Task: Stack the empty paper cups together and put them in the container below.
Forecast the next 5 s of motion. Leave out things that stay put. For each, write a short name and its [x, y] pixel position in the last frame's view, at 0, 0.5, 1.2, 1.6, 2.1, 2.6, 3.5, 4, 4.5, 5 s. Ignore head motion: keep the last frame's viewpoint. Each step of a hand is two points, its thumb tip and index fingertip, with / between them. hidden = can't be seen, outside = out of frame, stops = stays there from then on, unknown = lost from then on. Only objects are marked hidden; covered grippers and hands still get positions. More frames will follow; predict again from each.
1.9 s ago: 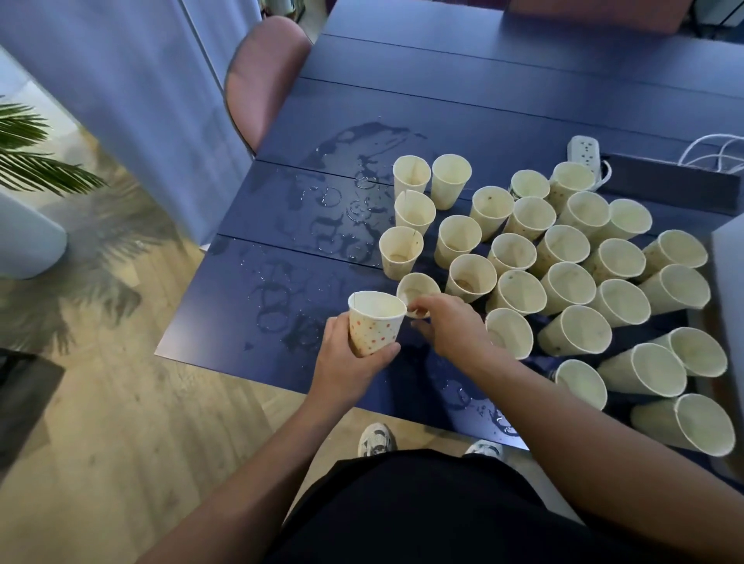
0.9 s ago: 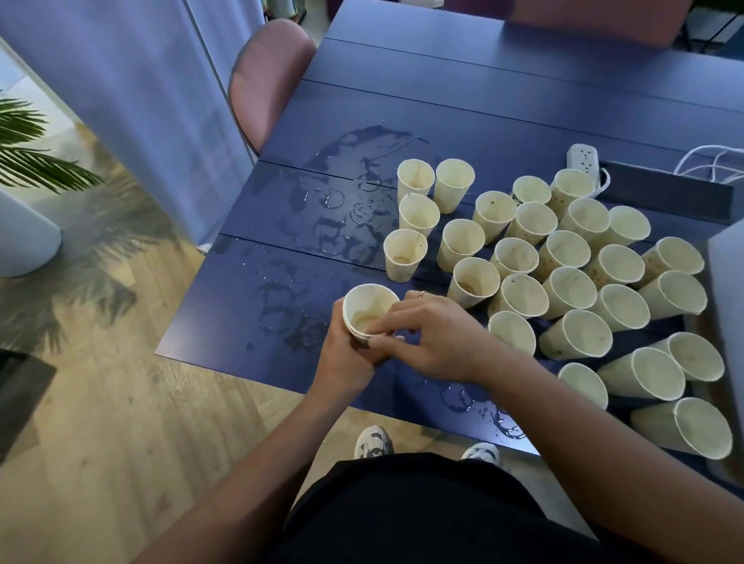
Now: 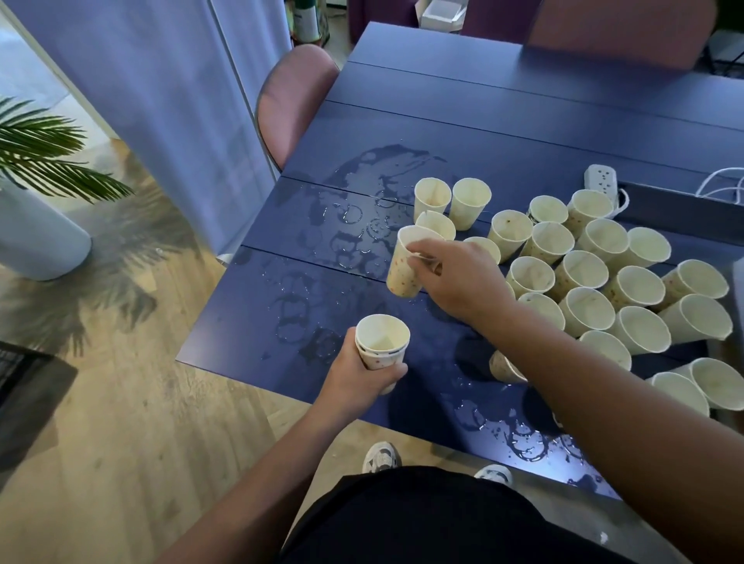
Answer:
dotted paper cup (base of a stack): [381, 357] [403, 352] [400, 338] [392, 342] [395, 334] [394, 319] [396, 323] [397, 328] [381, 317] [380, 302]
green and brown printed paper cup: [381, 335] [404, 342] hidden hidden hidden hidden hidden hidden hidden hidden
dotted paper cup: [412, 259] [414, 298] [401, 307] [393, 310] [398, 300] hidden hidden hidden hidden hidden
dotted paper cup: [435, 226] [435, 226] [435, 226] [436, 233] [412, 231] [394, 276] [397, 284] [399, 291] [378, 281] hidden
dotted paper cup: [431, 197] [431, 197] [431, 197] [431, 197] [431, 197] [431, 197] [431, 198] [430, 211] [383, 228] [380, 254]
left hand: [403, 367]/[379, 334] [427, 358]/[403, 324] [425, 345]/[398, 312] [415, 349]/[391, 312] [420, 339]/[398, 307] [421, 322]/[397, 294] [415, 330]/[395, 300] [418, 333]/[393, 301] [401, 318]/[382, 299] [403, 303]/[382, 280]
right hand: [415, 255]/[408, 245] [416, 286]/[408, 284] [424, 242]/[421, 250] [438, 254]/[432, 253] [427, 226]/[418, 209] [403, 292]/[392, 285] [444, 216]/[427, 203] [448, 226]/[441, 226] [399, 225]/[386, 213] [391, 248]/[387, 251]

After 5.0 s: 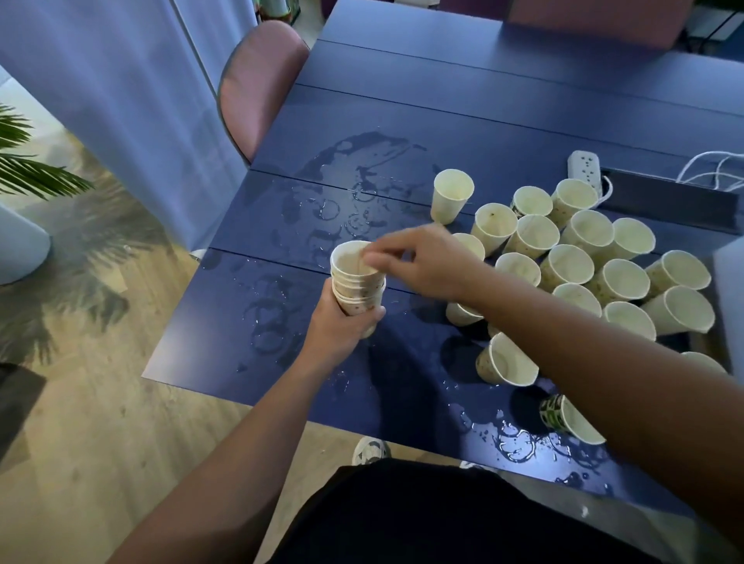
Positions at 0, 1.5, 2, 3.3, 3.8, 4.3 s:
dotted paper cup (base of a stack): [359, 309] [369, 316] [389, 328] [383, 352] [385, 343] [396, 355]
dotted paper cup: [356, 262] [369, 276] hidden hidden hidden hidden
dotted paper cup: [450, 194] [380, 234] [397, 264] [389, 307] hidden hidden
dotted paper cup: [467, 248] [467, 248] [467, 248] [411, 223] [391, 297] [407, 302]
left hand: [383, 310]/[360, 285] [391, 318]/[370, 298] [410, 335]/[389, 307] [402, 361]/[381, 332] [407, 353]/[384, 326] [416, 364]/[395, 334]
right hand: [367, 255]/[363, 257] [400, 229]/[394, 225] [404, 268]/[405, 294] [430, 221]/[432, 212] [403, 306]/[392, 303] [457, 284]/[467, 294]

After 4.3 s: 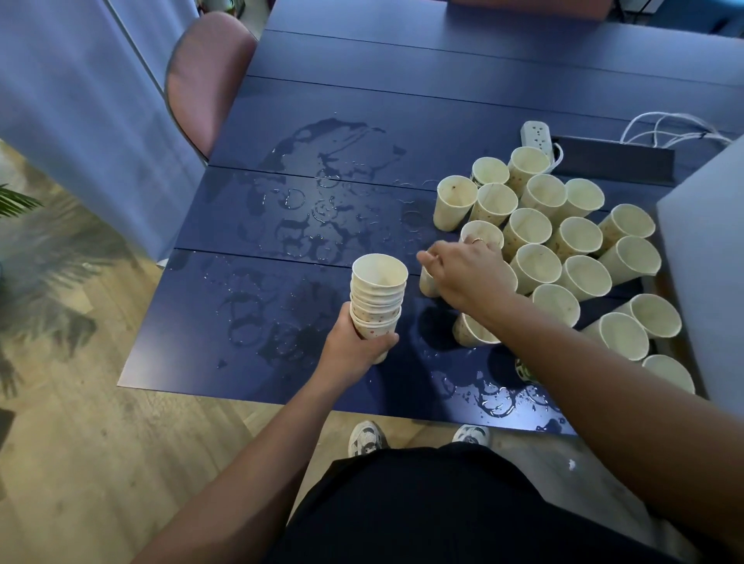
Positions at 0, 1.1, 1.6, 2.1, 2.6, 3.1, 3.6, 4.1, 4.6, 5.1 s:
dotted paper cup (base of a stack): [374, 329] [381, 326] [400, 344] [415, 350] [417, 348] [419, 349] [420, 352] [421, 353] [421, 353] [413, 351]
dotted paper cup: [435, 278] [388, 264] [416, 285] [437, 294] hidden hidden hidden hidden hidden hidden
dotted paper cup: [474, 330] hidden [477, 324] [473, 323] [459, 258] [449, 287] [440, 292] [441, 294] hidden hidden
dotted paper cup: [495, 276] [495, 276] [495, 276] [495, 276] [495, 276] [487, 277] [481, 277] [478, 223] [442, 280] [431, 283]
left hand: [395, 335]/[372, 309] [402, 334]/[381, 303] [419, 353]/[401, 318] [432, 363]/[416, 328] [436, 361]/[419, 327] [440, 361]/[421, 326] [438, 366]/[421, 330] [440, 368]/[422, 332] [440, 364]/[422, 329] [431, 364]/[413, 329]
right hand: [425, 253]/[436, 263] [402, 292]/[391, 264] [460, 289]/[469, 297] [480, 310]/[478, 304] [484, 259]/[481, 251] [474, 266]/[463, 269] [476, 295]/[475, 284] [508, 216]/[505, 209] [451, 299]/[443, 295] [474, 259]/[473, 253]

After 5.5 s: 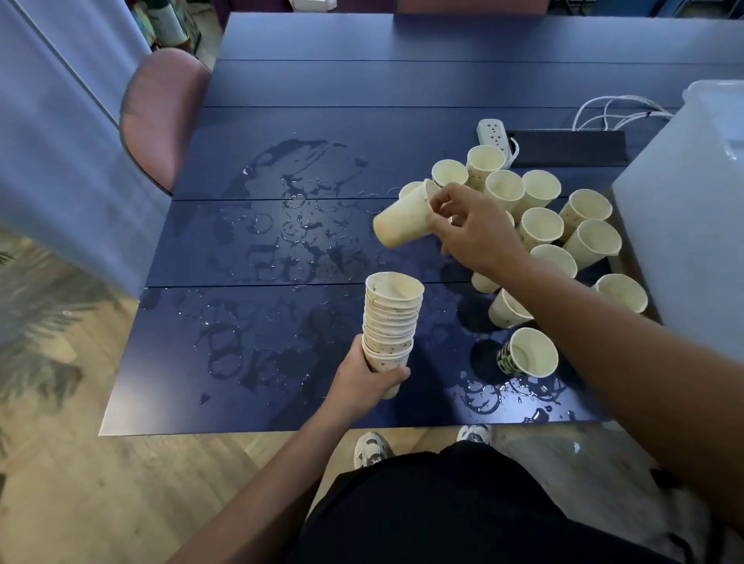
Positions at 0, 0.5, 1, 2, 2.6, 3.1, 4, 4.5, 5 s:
dotted paper cup (base of a stack): [386, 361] [387, 351] [366, 344] [367, 353] [383, 364] [460, 447] [463, 475] [445, 424] [421, 418]
dotted paper cup: [407, 215] [389, 267] [367, 258] hidden hidden hidden hidden hidden hidden
dotted paper cup: [410, 190] [410, 190] [417, 199] [370, 228] [388, 282] [529, 423] [508, 530] [458, 446] hidden
left hand: [406, 370]/[385, 340] [407, 359]/[388, 334] [387, 350]/[365, 323] [388, 361]/[368, 337] [405, 369]/[378, 339] [489, 456]/[429, 424] [452, 470]/[450, 467] [426, 421]/[432, 418] [445, 441]/[446, 439]
right hand: [431, 214]/[433, 213] [403, 281]/[397, 278] [413, 234]/[403, 232] [385, 234]/[372, 219] [410, 247]/[399, 238] [512, 370]/[470, 390] [474, 473]/[461, 476] [445, 411]/[439, 416] [459, 417]/[456, 422]

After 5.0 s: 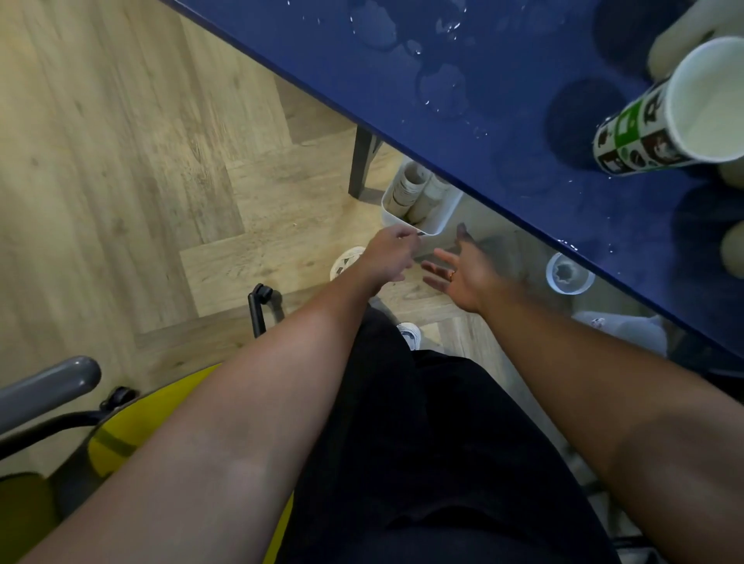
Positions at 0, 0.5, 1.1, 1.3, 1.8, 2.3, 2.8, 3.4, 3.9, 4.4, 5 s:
green and brown printed paper cup: [672, 116] [672, 116] [672, 116] [672, 116] [688, 111] [670, 64] outside outside outside outside outside
left hand: [421, 239]/[424, 238] [425, 277]/[431, 265] [509, 247]/[527, 234] [566, 194]/[586, 174] [619, 142]/[648, 43] [659, 117]/[702, 9] [644, 42]/outside [664, 9]/outside outside outside outside
right hand: [458, 226]/[448, 238] [448, 282]/[437, 281] [670, 244]/[651, 221] outside outside outside outside outside outside outside unknown

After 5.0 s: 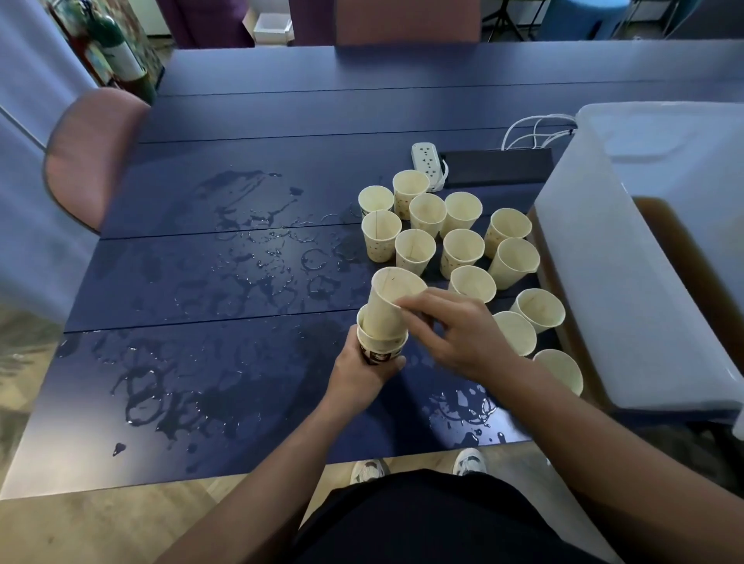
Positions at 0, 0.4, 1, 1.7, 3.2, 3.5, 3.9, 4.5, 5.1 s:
green and brown printed paper cup: [381, 349] [378, 348] [372, 348] [369, 333] [347, 342] [355, 333] [355, 321] [342, 328] [337, 336]
dotted paper cup: [393, 301] [385, 312] [376, 315] [373, 303] hidden hidden hidden hidden hidden
dotted paper cup: [414, 250] [414, 250] [413, 253] [376, 261] [349, 304] [354, 293] hidden hidden hidden
dotted paper cup: [381, 234] [381, 234] [381, 234] [381, 234] [362, 237] [365, 247] [358, 275] [346, 283] [343, 293]
green and brown printed paper cup: [375, 200] [375, 200] [375, 200] [375, 200] [375, 200] [375, 200] [375, 200] [376, 205] [375, 220]
left hand: [404, 361]/[380, 326] [408, 357]/[383, 325] [392, 359]/[372, 328] [391, 347]/[372, 328] [366, 353]/[345, 330] [377, 340]/[356, 323] [380, 331]/[357, 307] [360, 335]/[340, 313] [354, 343]/[334, 324]
right hand: [405, 311]/[398, 302] [389, 325]/[386, 325] [414, 274]/[405, 260] [382, 270]/[374, 261] [370, 233]/[361, 216] [382, 247]/[370, 228] [365, 284]/[353, 274] [368, 238]/[365, 220] [370, 228]/[366, 220]

